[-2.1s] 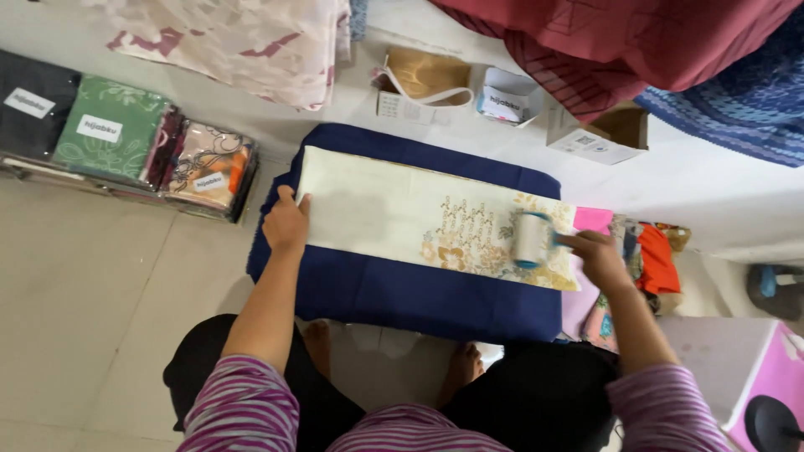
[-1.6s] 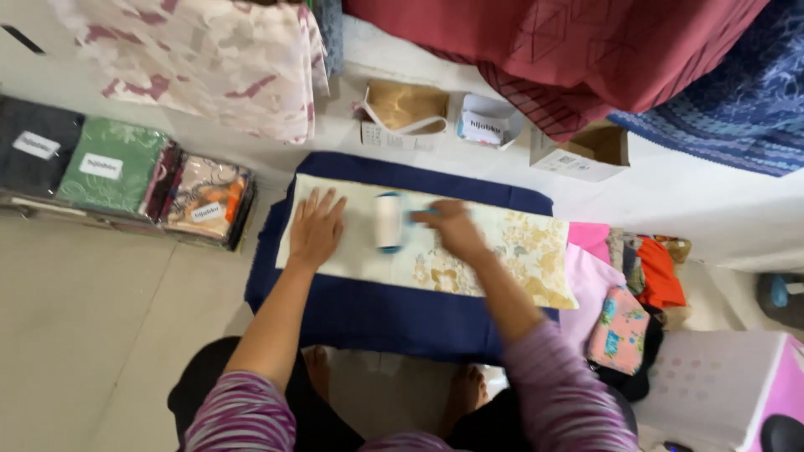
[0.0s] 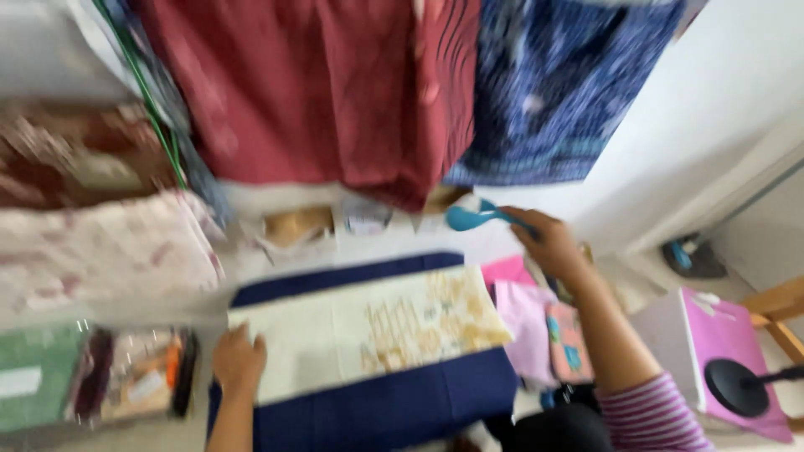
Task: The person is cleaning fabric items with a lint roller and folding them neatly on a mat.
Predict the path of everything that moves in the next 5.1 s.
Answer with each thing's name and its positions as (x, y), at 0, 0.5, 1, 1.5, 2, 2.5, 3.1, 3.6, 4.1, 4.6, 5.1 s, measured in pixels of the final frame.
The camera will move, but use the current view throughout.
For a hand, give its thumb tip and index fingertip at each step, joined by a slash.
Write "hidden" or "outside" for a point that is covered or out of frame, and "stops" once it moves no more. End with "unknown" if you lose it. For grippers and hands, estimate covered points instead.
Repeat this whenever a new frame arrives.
blue lint roller: (481, 215) (465, 213) (450, 222) stops
cream floral scarf: (371, 331) (371, 331) (380, 329) (375, 333) (392, 330) (414, 318) (411, 321) (412, 325) (421, 327) (406, 314) (359, 353)
left hand: (258, 338)/(244, 325) (260, 356)/(246, 372) (258, 351)/(229, 349) (246, 334)/(245, 321) (358, 316)/(342, 283) (487, 317)/(475, 283) (494, 321)/(486, 281) (503, 327)/(499, 284) (355, 301)/(333, 303) (350, 300)/(342, 295) (308, 408)/(298, 402)
right hand: (515, 232)/(507, 211) (480, 219)/(482, 201) (383, 312)/(376, 312) (319, 326)/(335, 303) (398, 295)/(389, 291) (504, 283)/(489, 294) (483, 297)/(480, 294) (491, 310)/(486, 279) (477, 317)/(484, 316) (462, 284)/(467, 279) (380, 299)/(376, 280)

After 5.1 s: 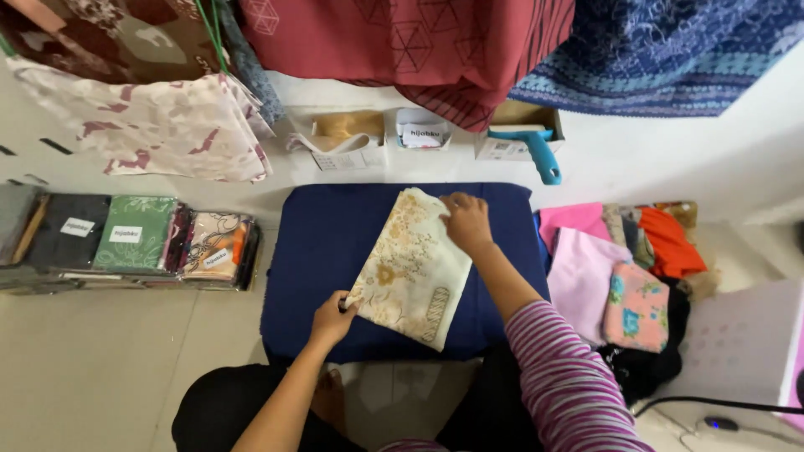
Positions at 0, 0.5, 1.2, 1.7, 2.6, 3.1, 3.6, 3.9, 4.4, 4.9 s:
cream floral scarf: (412, 267) (421, 264) (415, 275) (418, 281) (425, 258) (426, 257) (423, 259) (426, 262) (428, 250) (437, 240)
left hand: (360, 305)/(351, 298) (358, 305)/(349, 306) (348, 313)/(359, 308) (359, 346)/(372, 313) (373, 270)/(368, 277) (376, 268)/(370, 264) (417, 307)/(415, 269) (403, 315)/(403, 263) (381, 252)/(377, 254) (397, 219)/(386, 227)
right hand: (442, 219)/(442, 199) (405, 353)/(405, 305) (448, 348)/(422, 318) (453, 327)/(443, 329) (463, 271)/(468, 283) (464, 272)/(478, 272) (413, 316)/(421, 268) (439, 325)/(446, 273) (467, 277)/(473, 290) (466, 240)/(473, 241)

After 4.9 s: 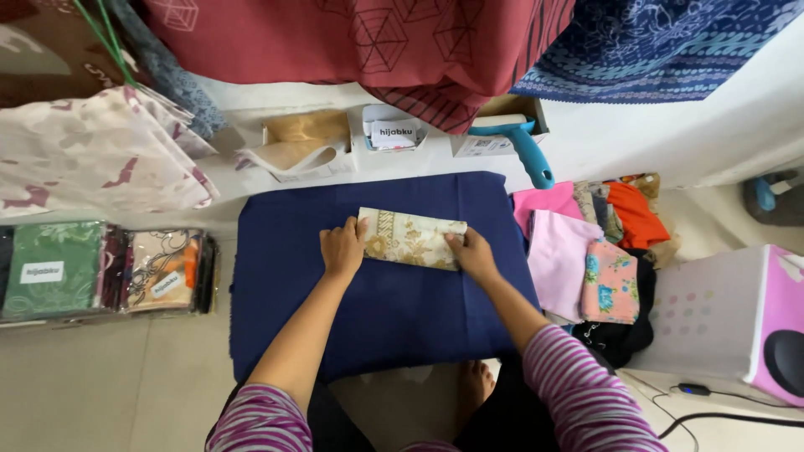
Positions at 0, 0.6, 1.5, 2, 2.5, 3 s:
cream floral scarf: (412, 239) (411, 229) (405, 223) (405, 223) (402, 233) (402, 252)
left hand: (367, 220)/(355, 228) (373, 213)/(357, 218) (405, 229)/(405, 214) (391, 253)/(399, 215) (356, 218)/(352, 209) (364, 240)/(358, 220)
right hand: (443, 237)/(450, 236) (454, 215)/(462, 224) (404, 233)/(405, 214) (404, 258)/(407, 210) (449, 220)/(446, 202) (445, 225)/(446, 220)

